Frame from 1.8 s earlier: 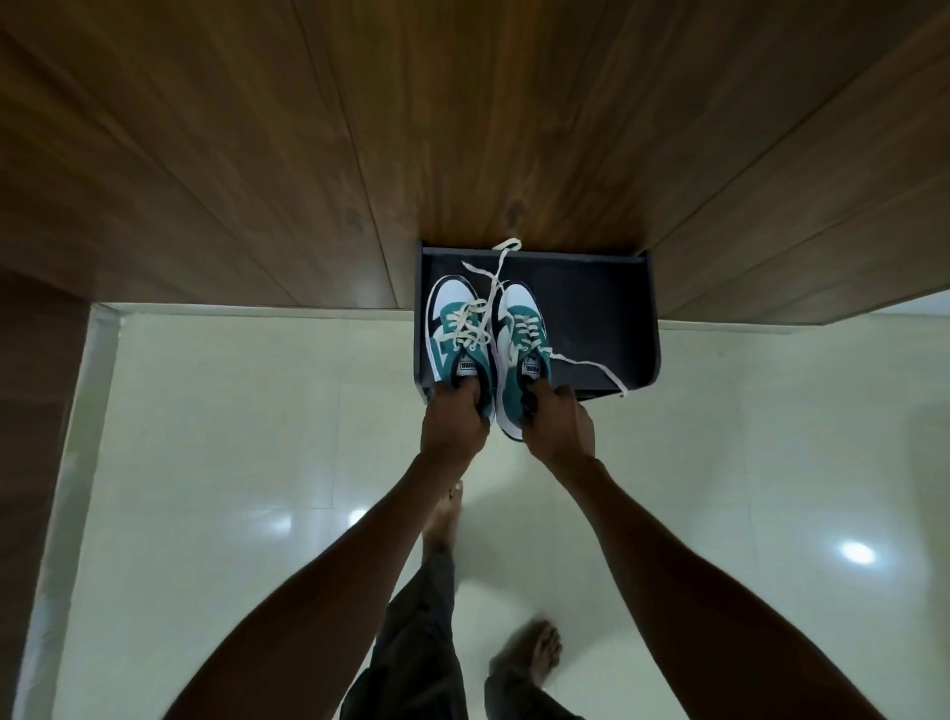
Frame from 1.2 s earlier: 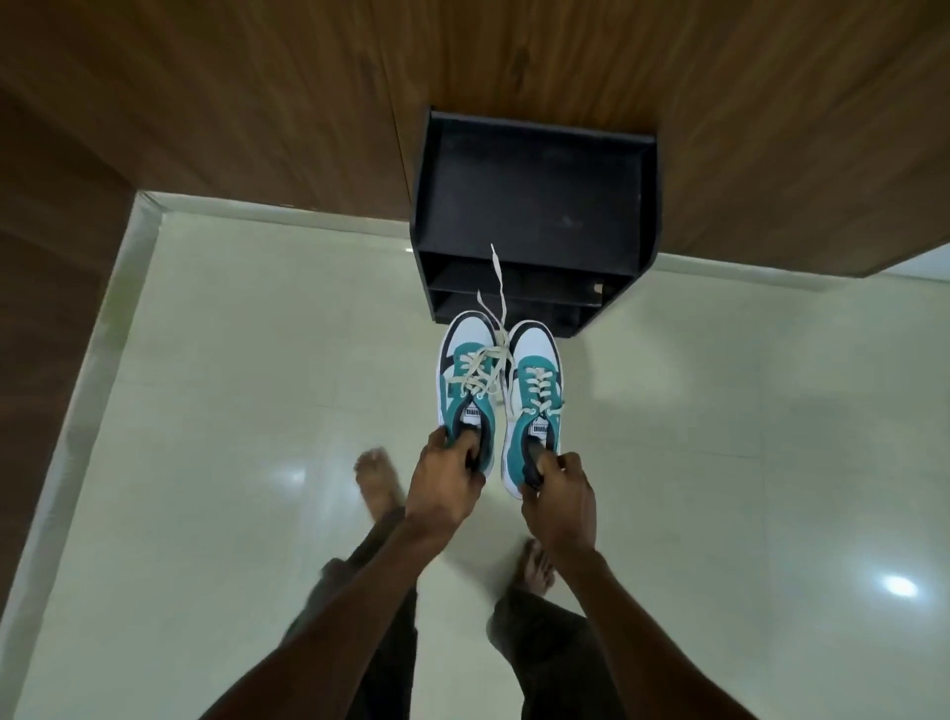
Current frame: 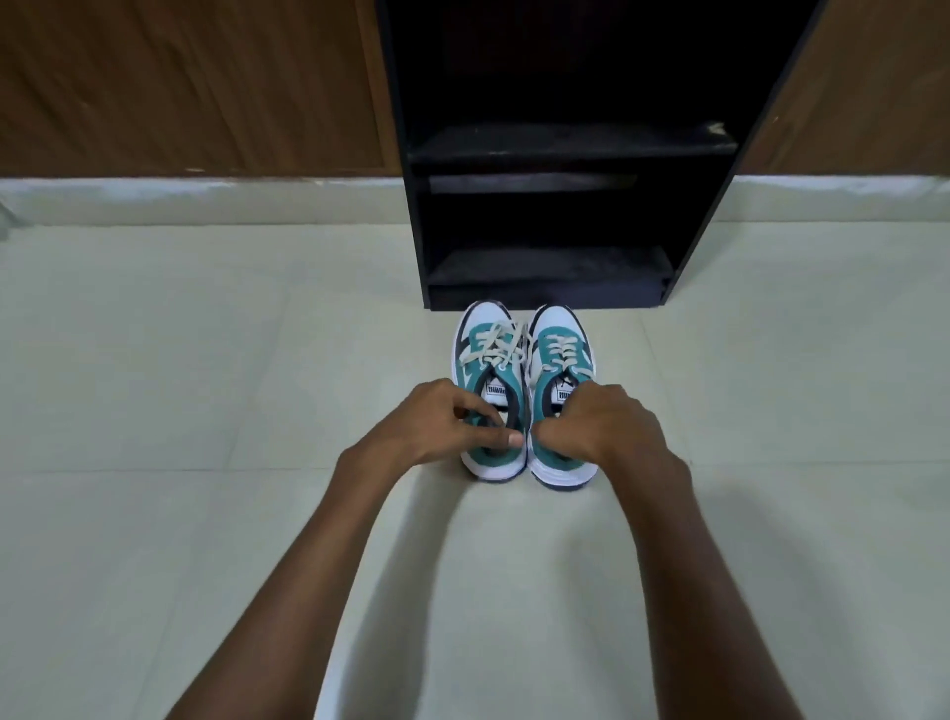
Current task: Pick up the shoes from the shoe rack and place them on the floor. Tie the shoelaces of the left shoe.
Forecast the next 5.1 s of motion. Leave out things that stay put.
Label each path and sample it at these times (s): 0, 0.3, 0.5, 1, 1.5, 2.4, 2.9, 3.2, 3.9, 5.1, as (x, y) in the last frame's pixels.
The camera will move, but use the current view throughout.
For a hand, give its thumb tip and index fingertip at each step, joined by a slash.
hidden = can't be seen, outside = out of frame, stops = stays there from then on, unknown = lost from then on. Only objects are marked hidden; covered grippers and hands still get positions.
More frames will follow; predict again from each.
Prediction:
teal and white sneaker: (490, 389) (494, 417) stops
teal and white sneaker: (561, 392) (556, 412) stops
left hand: (524, 442)/(508, 429) (491, 394)/(477, 409) (497, 378)/(482, 386) (445, 342)/(450, 343) (435, 295)/(453, 280) (377, 303)/(378, 333) (480, 343)/(496, 346) (461, 291)/(483, 274) (480, 339)/(485, 316) (462, 328)/(469, 349)
right hand: (538, 428)/(566, 415) (536, 379)/(553, 393) (505, 365)/(524, 379) (512, 362)/(516, 366) (489, 339)/(479, 328) (456, 310)/(448, 321) (497, 301)/(493, 279) (481, 310)/(473, 303) (517, 298)/(505, 320) (547, 294)/(548, 309)

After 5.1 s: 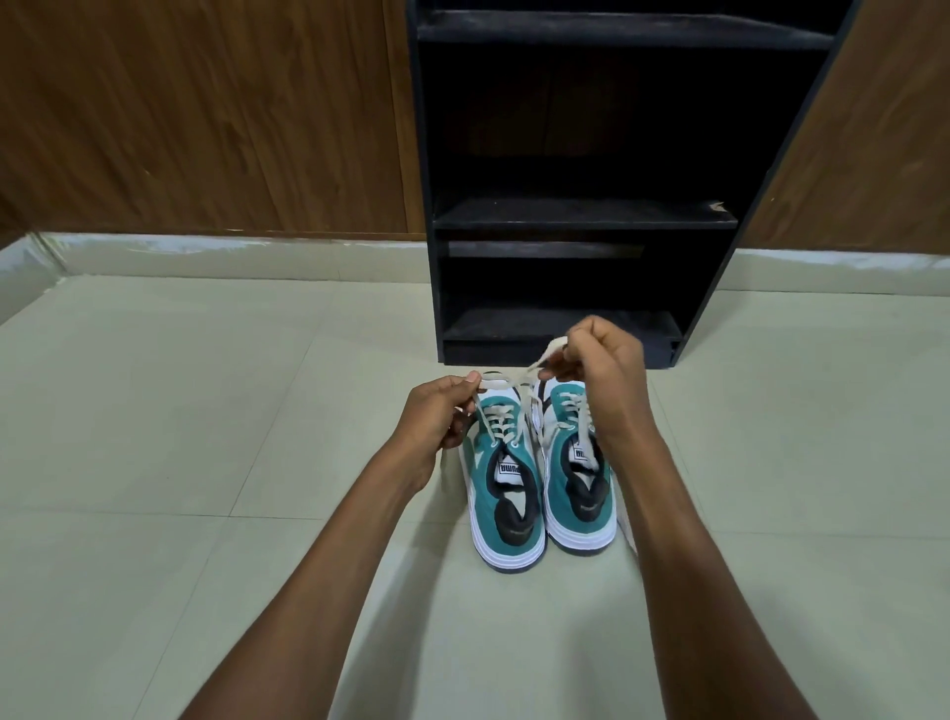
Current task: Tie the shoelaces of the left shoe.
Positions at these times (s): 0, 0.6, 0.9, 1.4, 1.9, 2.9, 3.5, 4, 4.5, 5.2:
teal and white sneaker: (503, 469) (501, 469) (502, 468) (502, 469) (499, 468) (468, 472) (469, 473) (475, 471) stops
left hand: (477, 376)/(483, 396) (458, 432)/(443, 441) (462, 436)/(470, 426) (477, 438)/(463, 444) (461, 400)/(467, 431) (423, 393)/(431, 417) (432, 391)/(444, 403) (436, 399)/(427, 426) (437, 395)/(426, 423) (428, 382)/(435, 403)
right hand: (562, 345)/(563, 358) (550, 408)/(559, 402) (537, 435)/(533, 393) (549, 427)/(542, 435) (526, 385)/(514, 404) (517, 385)/(508, 388) (525, 382)/(506, 396) (528, 403)/(521, 404) (532, 403)/(525, 408) (526, 397)/(517, 402)

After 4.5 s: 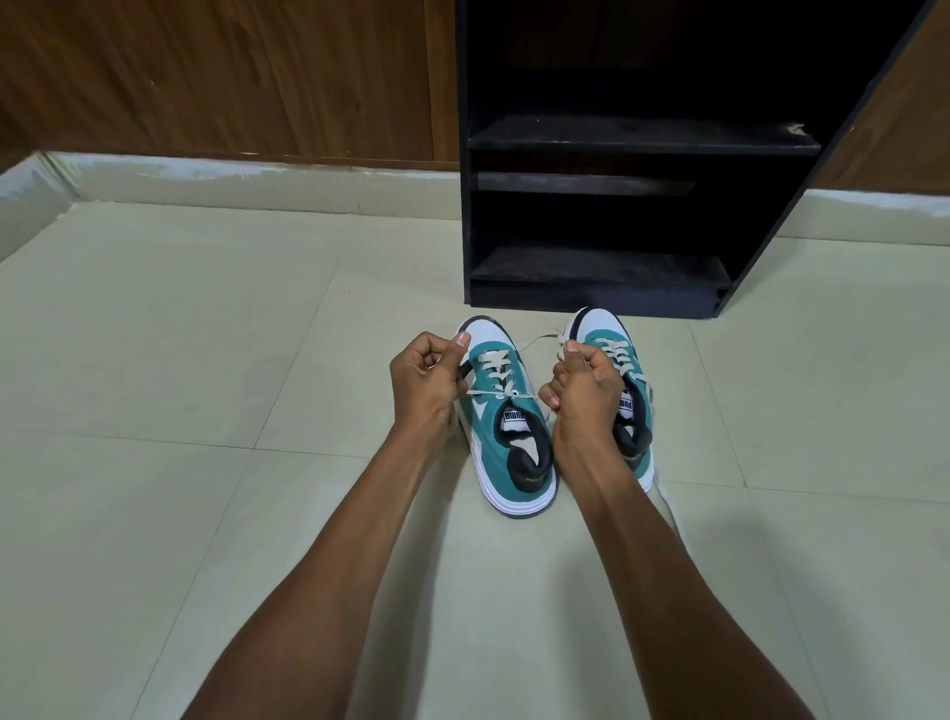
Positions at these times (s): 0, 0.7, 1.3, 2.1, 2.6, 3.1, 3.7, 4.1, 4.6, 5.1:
left hand: (466, 336)/(455, 365) (459, 321)/(466, 343) (511, 349)/(505, 330) (527, 364)/(501, 361) (508, 363)/(494, 364) (514, 353)/(492, 361) (511, 350)/(505, 358) (451, 355)/(443, 374) (469, 356)/(467, 348) (458, 349)/(477, 371)
right hand: (568, 348)/(561, 353) (563, 341)/(553, 346) (526, 346)/(528, 327) (530, 339)/(513, 347) (538, 354)/(542, 339) (505, 377)/(520, 373) (528, 352)/(527, 339) (572, 365)/(566, 361) (569, 348)/(542, 353) (559, 337)/(546, 342)

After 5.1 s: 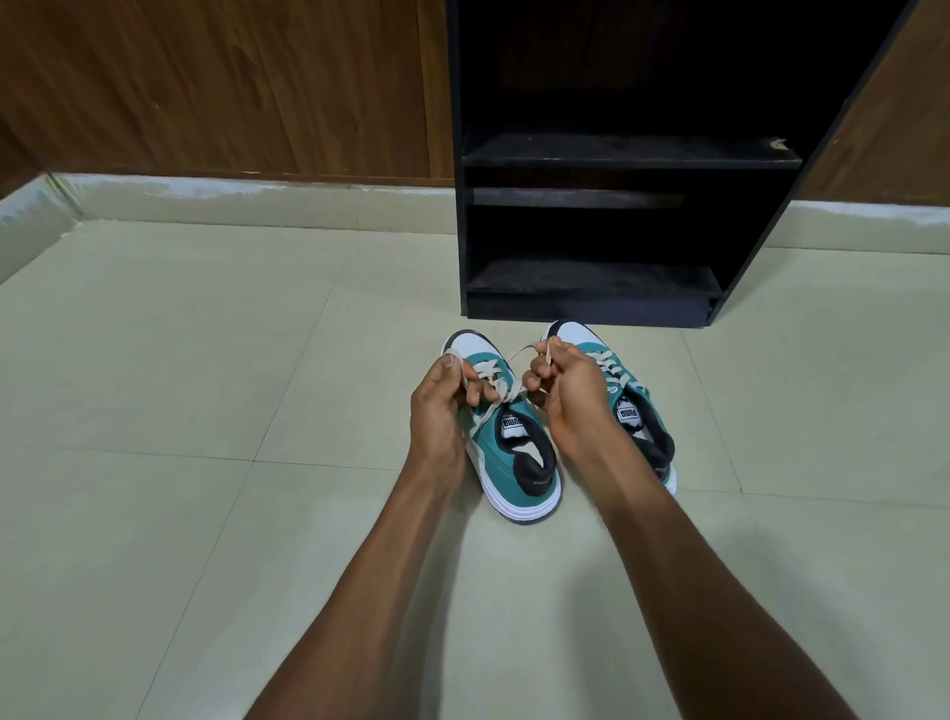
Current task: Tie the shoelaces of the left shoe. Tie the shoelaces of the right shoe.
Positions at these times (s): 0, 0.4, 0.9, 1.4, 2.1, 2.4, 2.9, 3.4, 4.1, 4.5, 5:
teal and white sneaker: (505, 426) (505, 413) (492, 413) (490, 413) (489, 420) (473, 423) (487, 414) stops
left hand: (454, 359)/(473, 381) (466, 372)/(481, 397) (463, 391)/(471, 404) (455, 399)/(466, 410) (469, 422)/(484, 412) (447, 407)/(443, 397) (608, 399)/(604, 384) (612, 383)/(600, 366) (631, 331)/(648, 307) (645, 334)/(649, 315) (650, 381)/(643, 362)
right hand: (553, 346)/(541, 352) (534, 347)/(524, 339) (509, 324)/(504, 345) (510, 326)/(506, 350) (517, 394)/(510, 394) (515, 398)/(501, 397) (651, 384)/(649, 396) (637, 358)/(644, 411) (686, 328)/(681, 307) (659, 326)/(647, 324) (667, 329)/(667, 333)

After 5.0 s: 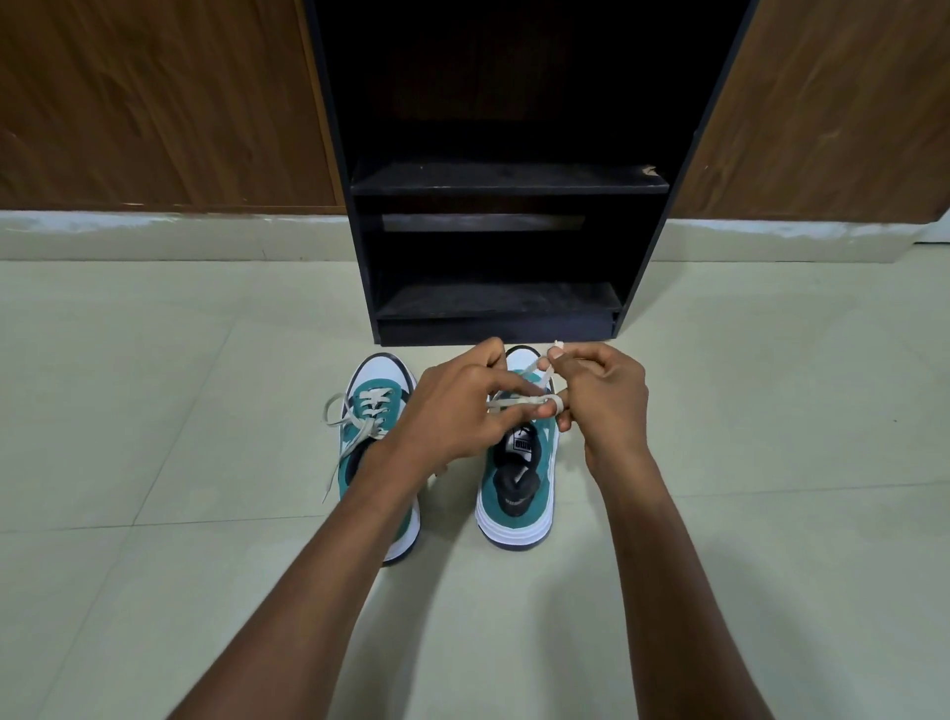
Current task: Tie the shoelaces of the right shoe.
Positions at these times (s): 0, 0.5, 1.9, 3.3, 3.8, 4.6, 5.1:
teal and white sneaker: (518, 447) (525, 447) (522, 448) (522, 447) (515, 453) (534, 461) (532, 463)
left hand: (542, 401)/(538, 382) (519, 360)/(529, 381) (479, 404)/(473, 401) (483, 366)/(509, 387) (451, 360)/(485, 374) (484, 387)/(513, 411) (476, 401)/(478, 433)
right hand: (558, 348)/(559, 351) (512, 410)/(521, 394) (577, 394)/(575, 413) (586, 367)/(547, 375) (583, 368)/(576, 389) (606, 373)/(604, 395) (598, 371)/(591, 394)

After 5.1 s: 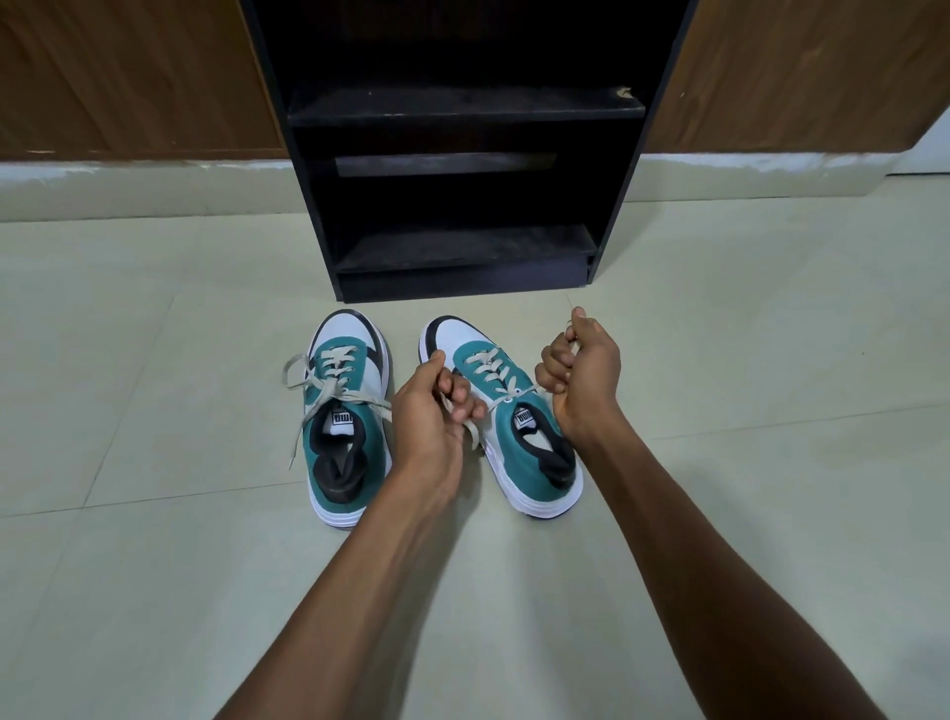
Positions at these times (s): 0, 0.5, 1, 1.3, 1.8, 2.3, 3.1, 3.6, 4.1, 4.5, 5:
left hand: (445, 355)/(448, 387) (448, 332)/(470, 338) (490, 328)/(484, 334) (512, 340)/(485, 324) (505, 375)/(502, 372) (502, 343)/(483, 351) (485, 343)/(469, 354) (452, 342)/(440, 352) (462, 362)/(455, 378) (463, 380)/(455, 392) (461, 395)/(454, 403)
right hand: (573, 317)/(566, 341) (531, 330)/(512, 323) (521, 339)/(520, 330) (510, 352)/(499, 341) (525, 337)/(517, 352) (523, 333)/(535, 346) (560, 338)/(549, 343) (585, 337)/(561, 341) (557, 324)/(539, 327) (539, 316)/(519, 325) (530, 314)/(506, 326)

